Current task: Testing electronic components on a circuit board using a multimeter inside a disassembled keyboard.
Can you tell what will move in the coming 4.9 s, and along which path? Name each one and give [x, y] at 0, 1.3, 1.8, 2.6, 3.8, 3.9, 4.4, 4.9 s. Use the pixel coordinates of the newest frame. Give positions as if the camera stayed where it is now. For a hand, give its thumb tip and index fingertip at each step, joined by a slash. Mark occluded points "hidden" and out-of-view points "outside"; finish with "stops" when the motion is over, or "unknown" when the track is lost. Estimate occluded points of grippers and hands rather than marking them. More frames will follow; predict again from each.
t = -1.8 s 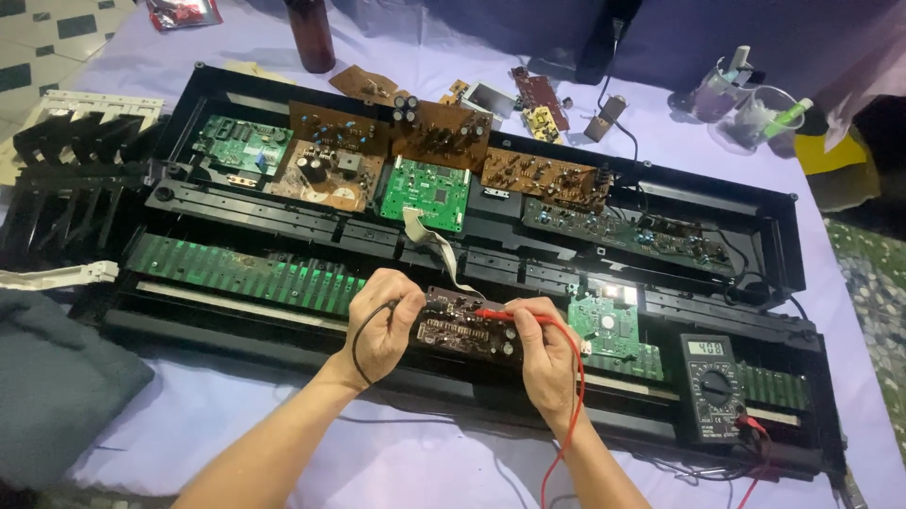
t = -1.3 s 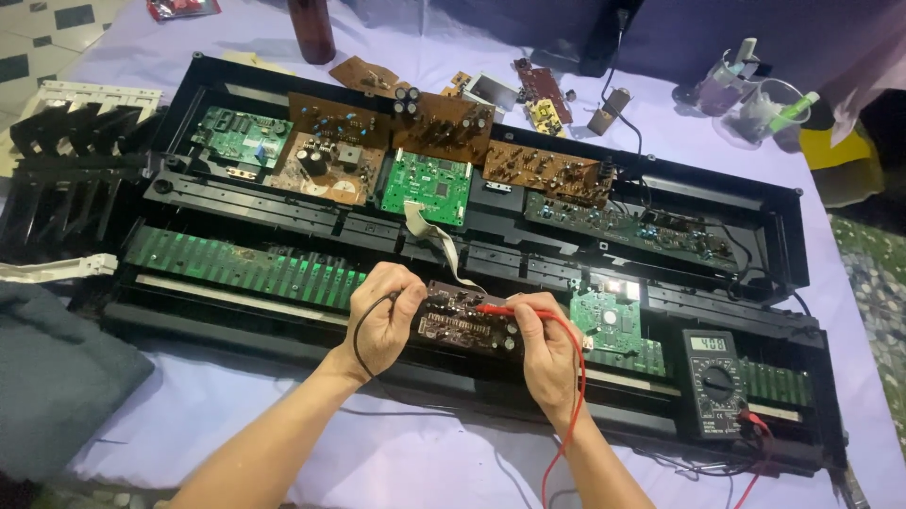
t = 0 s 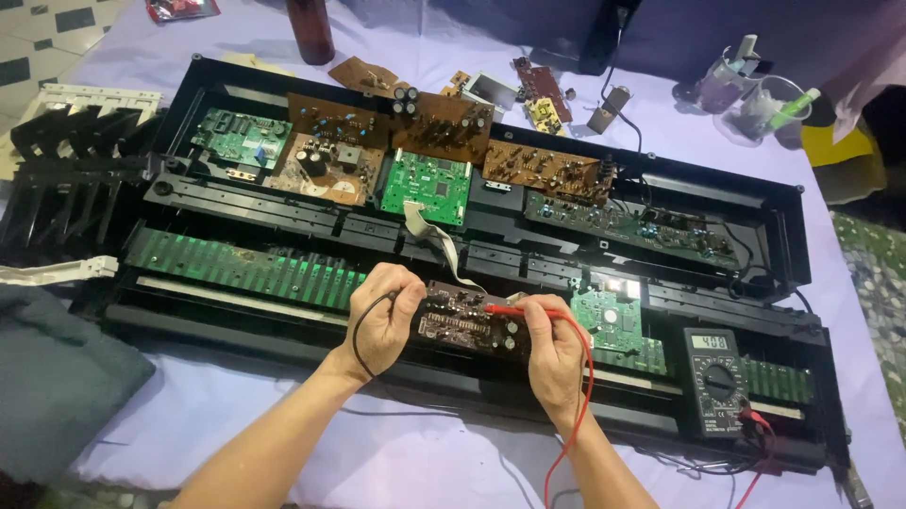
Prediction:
red multimeter probe: [515, 311] [507, 328] stops
right hand: [528, 302]/[512, 307] [512, 327]/[503, 325] [494, 347]/[493, 339] [498, 353]/[493, 345] [509, 350]/[501, 343] [510, 350]/[502, 343] [506, 342]/[499, 346] [507, 337]/[500, 339]

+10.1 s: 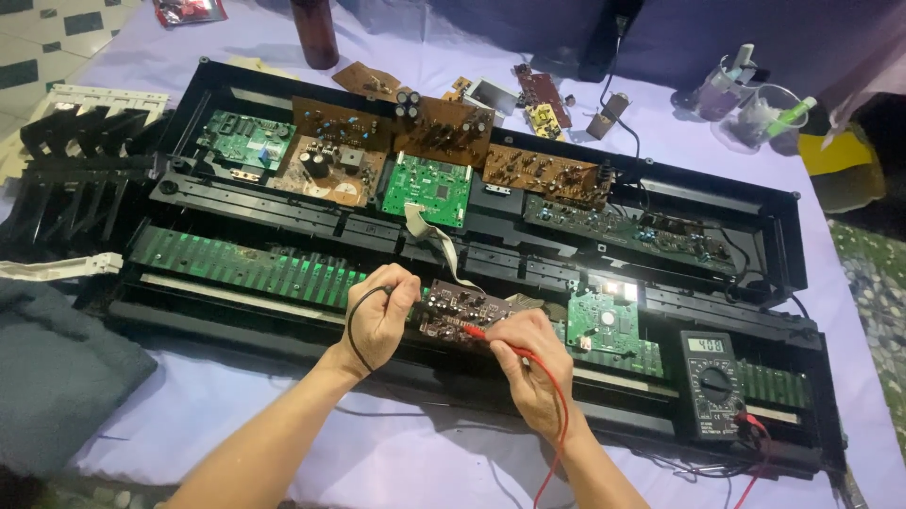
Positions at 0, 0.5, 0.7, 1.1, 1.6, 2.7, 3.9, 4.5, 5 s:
red multimeter probe: [494, 341] [494, 339] [495, 339] [502, 340] [505, 340] [517, 339] stops
right hand: [493, 343]/[486, 344] [494, 343]/[486, 344] [497, 342]/[488, 345] [504, 341]/[493, 344] [505, 341]/[496, 345] [514, 336]/[508, 339] stops

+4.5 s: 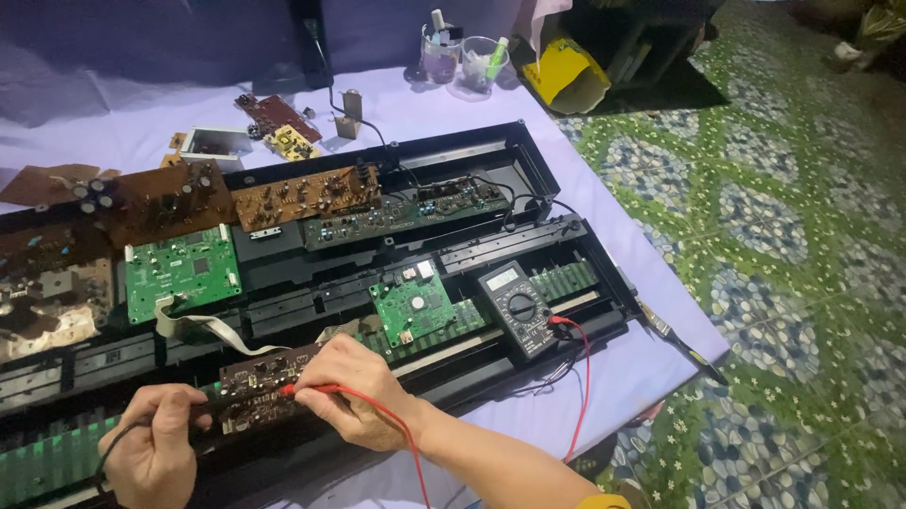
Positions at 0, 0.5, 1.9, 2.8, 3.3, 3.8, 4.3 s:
red multimeter probe: [313, 389] [311, 388] [400, 314] [373, 337] [372, 334] [367, 338] [363, 338]
black multimeter probe: [181, 413] [181, 411] [248, 371] [274, 360] [252, 355] stops
left hand: [173, 385]/[204, 407] [173, 383]/[204, 406] [256, 353]/[268, 367] [289, 341]/[291, 362] [258, 328]/[265, 353] stops
right hand: [300, 391]/[301, 395] [300, 390]/[302, 394] [402, 293]/[394, 315] [370, 325]/[366, 337] [373, 323]/[368, 332] [370, 327]/[365, 338] [363, 331]/[357, 339]

